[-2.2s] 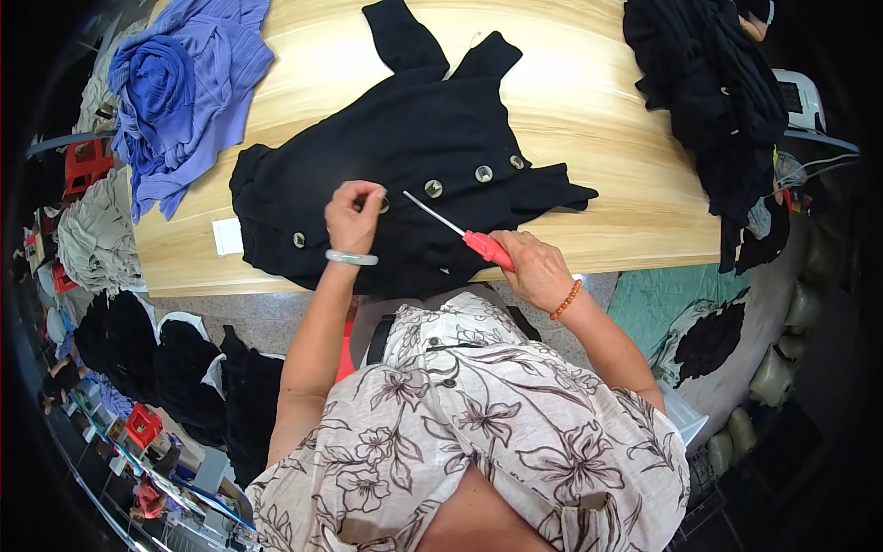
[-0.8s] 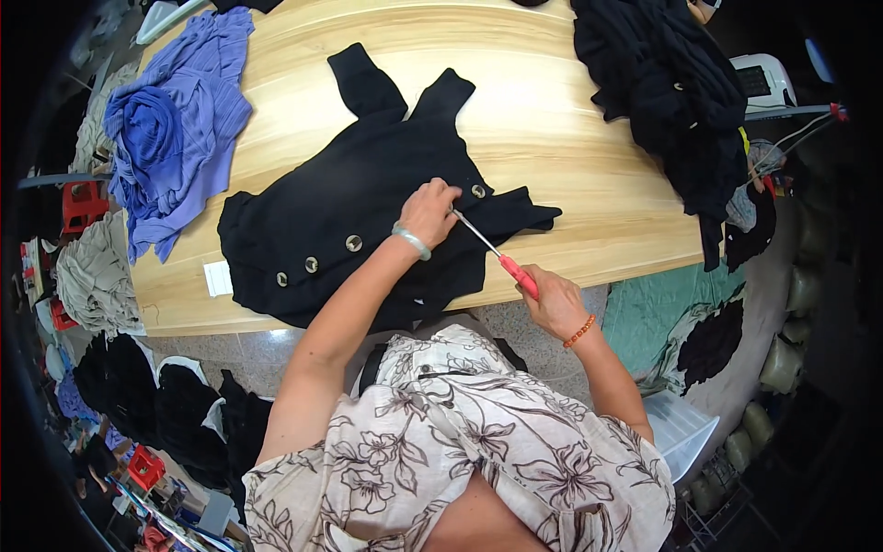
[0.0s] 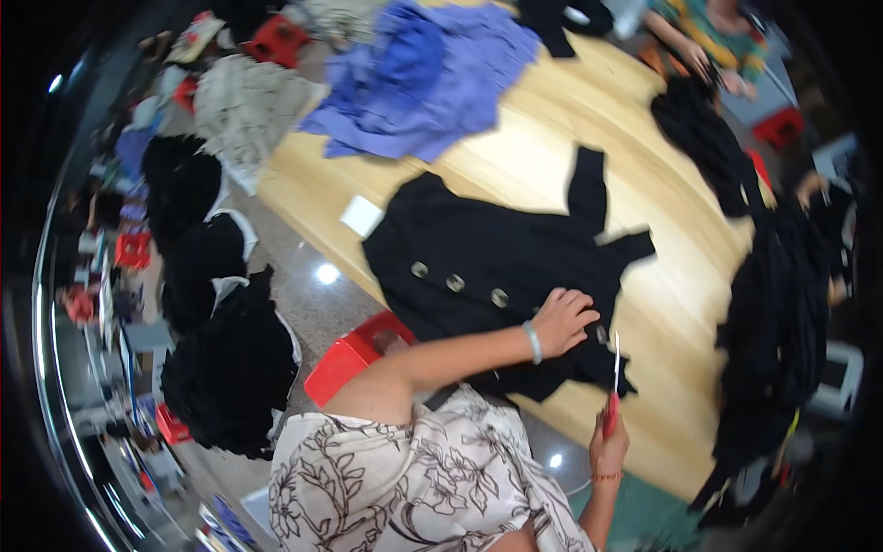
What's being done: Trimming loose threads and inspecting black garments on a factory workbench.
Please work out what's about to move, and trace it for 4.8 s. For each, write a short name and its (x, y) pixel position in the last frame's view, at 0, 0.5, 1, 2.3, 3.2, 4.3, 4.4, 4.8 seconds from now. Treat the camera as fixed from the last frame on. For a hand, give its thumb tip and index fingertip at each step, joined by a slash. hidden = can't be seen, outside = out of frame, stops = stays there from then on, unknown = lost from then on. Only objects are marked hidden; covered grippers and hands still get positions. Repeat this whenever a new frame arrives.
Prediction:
red air blow gun: (611, 407) (575, 314) (555, 285) (499, 328) (578, 313) (496, 283) (502, 289) (621, 378)
black buttoned sweater: (490, 276) (490, 276) (490, 276) (520, 218) (558, 179) stops
left hand: (582, 338)/(596, 316) (465, 276)/(431, 258) (434, 229)/(424, 227) (458, 145)/(455, 133) (440, 238)/(438, 207) (573, 341)/(592, 312) (573, 339)/(591, 310) (582, 339)/(597, 308)
right hand: (601, 415)/(607, 410) (569, 334)/(580, 334) (549, 306)/(554, 303) (498, 343)/(509, 331) (580, 335)/(590, 334) (514, 304)/(528, 300) (523, 312)/(535, 308) (615, 393)/(624, 388)

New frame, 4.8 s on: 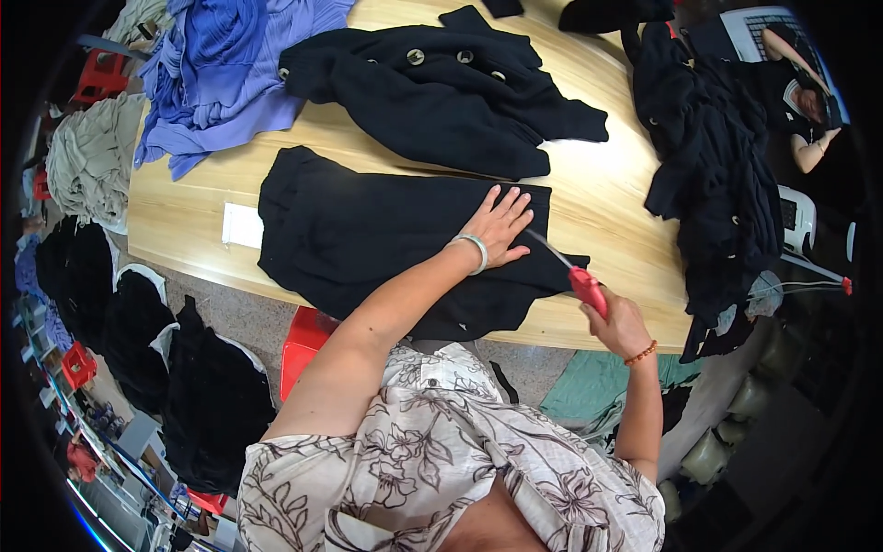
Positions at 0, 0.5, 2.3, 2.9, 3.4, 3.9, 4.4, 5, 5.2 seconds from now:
red air blow gun: (584, 284) (563, 204) (581, 241) (518, 176) (624, 241) (552, 293) (478, 283) (474, 295) (466, 297)
black buttoned sweater: (400, 248) (400, 248) (427, 235) (415, 241) (435, 216) stops
left hand: (526, 250)/(531, 212) (392, 202)/(384, 179) (285, 257)/(274, 241) (253, 255)/(249, 242) (308, 230)/(321, 217) (349, 223)/(347, 203) (341, 236)/(340, 218) (394, 224)/(392, 215) (399, 230)/(396, 220)
right hand: (583, 303)/(589, 293) (544, 222)/(555, 229) (560, 258)/(563, 254) (492, 212)/(506, 202) (611, 263)/(608, 259) (555, 318)/(562, 314) (491, 297)/(493, 279) (488, 316)/(490, 297) (485, 319)/(486, 300)

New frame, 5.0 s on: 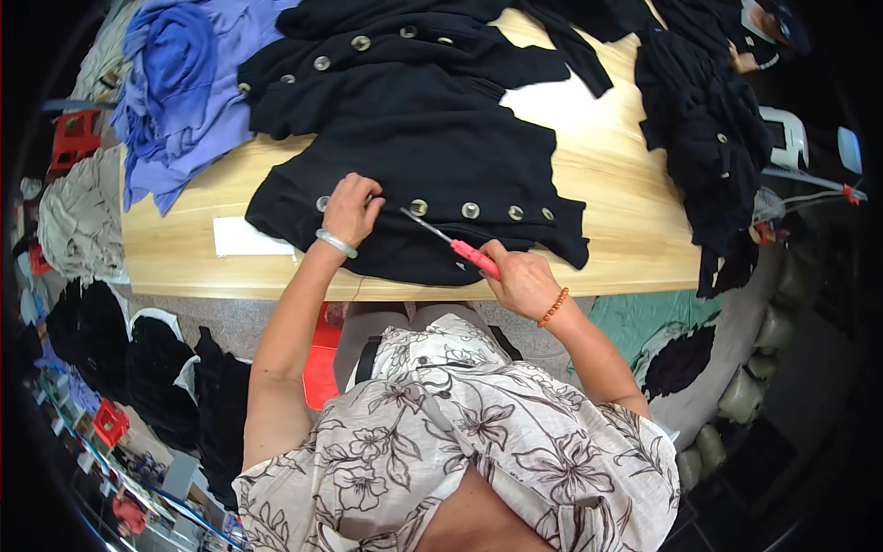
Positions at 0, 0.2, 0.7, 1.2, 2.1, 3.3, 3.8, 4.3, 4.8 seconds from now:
red air blow gun: (469, 254) (461, 257) (500, 266) (543, 284) (578, 269) (555, 173) (577, 189) (562, 199) (537, 211)
black buttoned sweater: (421, 190) (421, 190) (421, 190) (421, 190) (421, 190) (422, 204) (425, 218) stops
left hand: (379, 201)/(375, 192) (384, 205)/(379, 195) (427, 214)/(428, 199) (498, 218)/(509, 196) (434, 252)/(441, 230) (299, 180)/(297, 171) (291, 127)/(254, 130) (293, 115)/(274, 111) (296, 80)/(261, 87)
right hand: (488, 273)/(486, 253) (485, 276)/(482, 256) (517, 286)/(515, 269) (549, 300)/(552, 288) (559, 281)/(569, 277) (543, 196)/(550, 203) (569, 203)/(569, 210) (551, 211)/(554, 215) (531, 233)/(527, 226)

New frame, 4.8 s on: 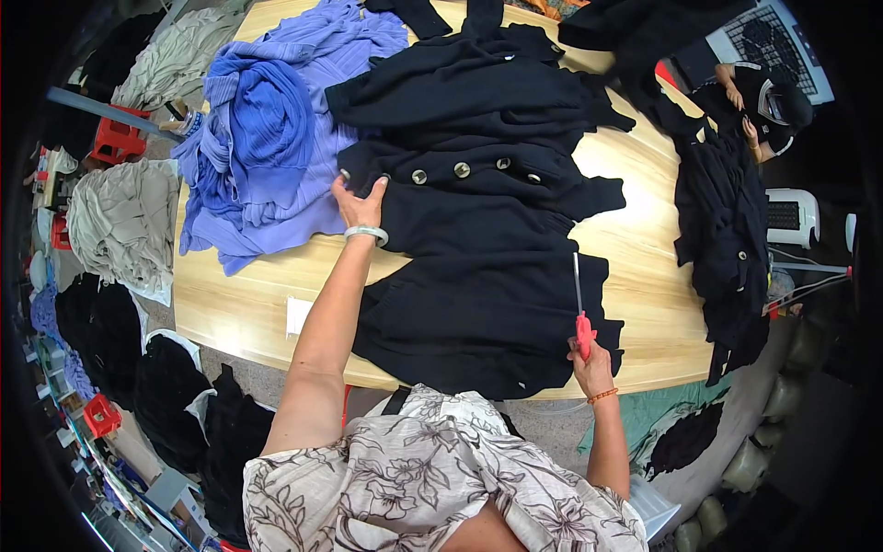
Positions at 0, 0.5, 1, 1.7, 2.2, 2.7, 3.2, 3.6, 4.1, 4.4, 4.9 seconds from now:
red air blow gun: (584, 330) (524, 348) (548, 366) (575, 386) (656, 368) (598, 208) (537, 98) (588, 265) (484, 100) (636, 200) (638, 325)
black buttoned sweater: (469, 196) (481, 197) (648, 367) (489, 310) (351, 315) stops
black buttoned sweater: (469, 90) (469, 90) (469, 90) (469, 90) (469, 90) (469, 90) (448, 111) (486, 219) (485, 240) (500, 214) (508, 249)
left hand: (383, 179)/(343, 174) (392, 186)/(383, 181) (588, 360)/(583, 293) (335, 320)/(331, 319) (479, 333)/(483, 296) (453, 350)/(451, 319) (384, 114)/(382, 92) (416, 267)/(416, 251) (430, 242)/(406, 212) (410, 250)/(396, 216) (422, 218)/(405, 211)
right hand: (577, 348)/(574, 342) (527, 369)/(531, 363) (462, 310)/(459, 298) (577, 404)/(583, 399) (646, 383)/(646, 382) (592, 229)/(594, 223) (549, 129)/(549, 117) (582, 297)/(585, 284) (474, 131)/(490, 128) (614, 226)/(623, 235) (617, 335)/(613, 346)

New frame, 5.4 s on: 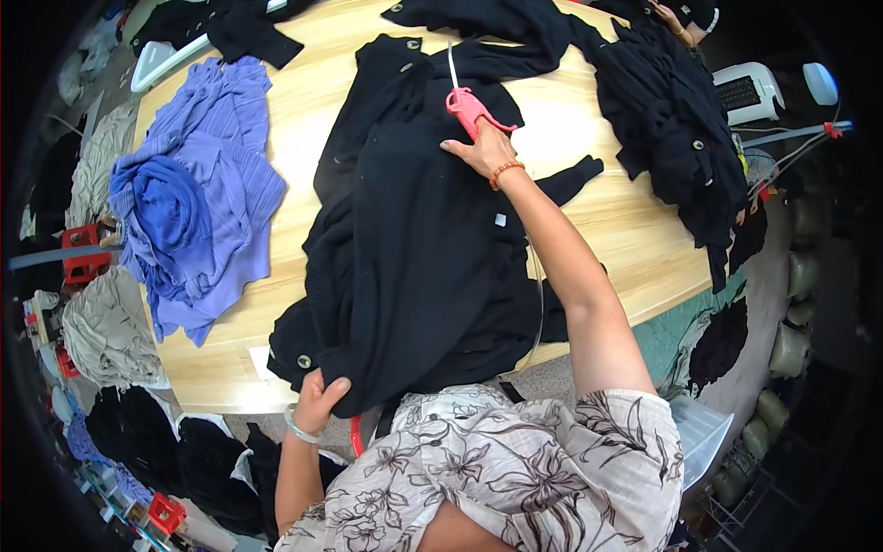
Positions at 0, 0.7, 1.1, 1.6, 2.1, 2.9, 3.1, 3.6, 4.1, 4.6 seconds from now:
red air blow gun: (465, 108) (612, 288) (561, 253) (611, 282) (597, 299) (569, 354) (472, 376) (585, 359) (536, 194) (484, 87)
black buttoned sweater: (414, 269) (454, 308) (441, 301) (450, 312) (434, 296) (434, 296) (434, 296) (434, 296) (434, 296) (427, 277)
left hand: (347, 382)/(353, 362) (324, 389)/(328, 384) (322, 368)/(322, 368) (288, 374)/(290, 364) (525, 355)/(537, 328) (532, 342)/(539, 308) (532, 339)/(542, 308) (504, 350)/(489, 313) (322, 258)/(302, 239) (308, 247)/(297, 241)
right hand: (446, 145)/(477, 128) (593, 319)/(599, 322) (544, 279)/(548, 279) (576, 306)/(576, 302) (603, 308)/(611, 300) (579, 368)/(583, 357) (499, 382)/(500, 367) (591, 375)/(594, 359) (529, 216)/(546, 229) (467, 116)/(487, 111)

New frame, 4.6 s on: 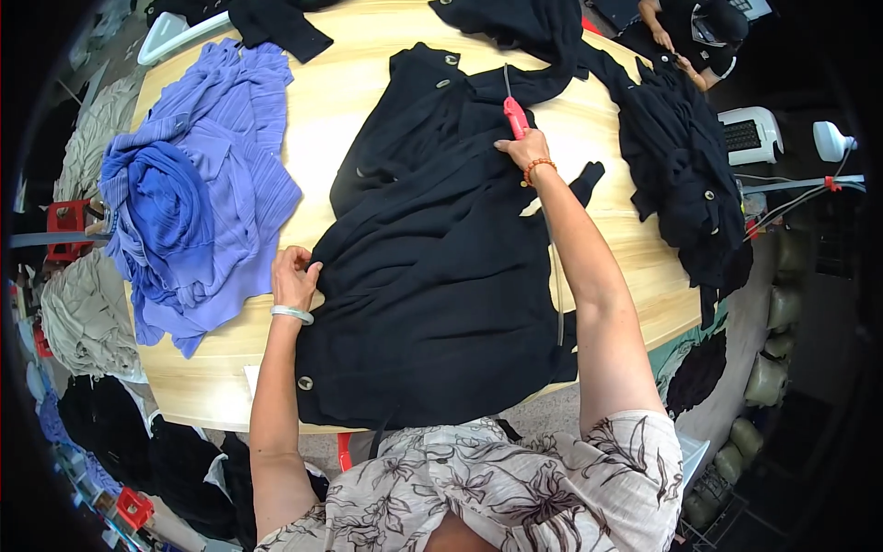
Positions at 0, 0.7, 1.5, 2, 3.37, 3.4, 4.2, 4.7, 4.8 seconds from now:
red air blow gun: (515, 116) (601, 341) (465, 428) (510, 433) (574, 426) (575, 426) (571, 337) (497, 244) (488, 235)
black buttoned sweater: (435, 304) (445, 330) stops
black buttoned sweater: (421, 121) (421, 121) (421, 121) (421, 121) (421, 121) (421, 121) (440, 143) (392, 156) (392, 156)
left hand: (316, 264)/(305, 256) (365, 417)/(374, 397) (370, 397)/(364, 394) (426, 398)/(423, 393) (543, 353)/(550, 339) (542, 350)/(548, 339) (362, 190)/(354, 186) (333, 243)/(314, 206) (343, 235)/(321, 198)
right hand: (494, 144)/(514, 141) (606, 357)/(612, 356) (497, 435)/(495, 423) (528, 441)/(528, 428) (577, 441)/(581, 434) (577, 441)/(580, 434) (570, 347)/(577, 349) (504, 264)/(511, 261) (496, 255)/(502, 256)

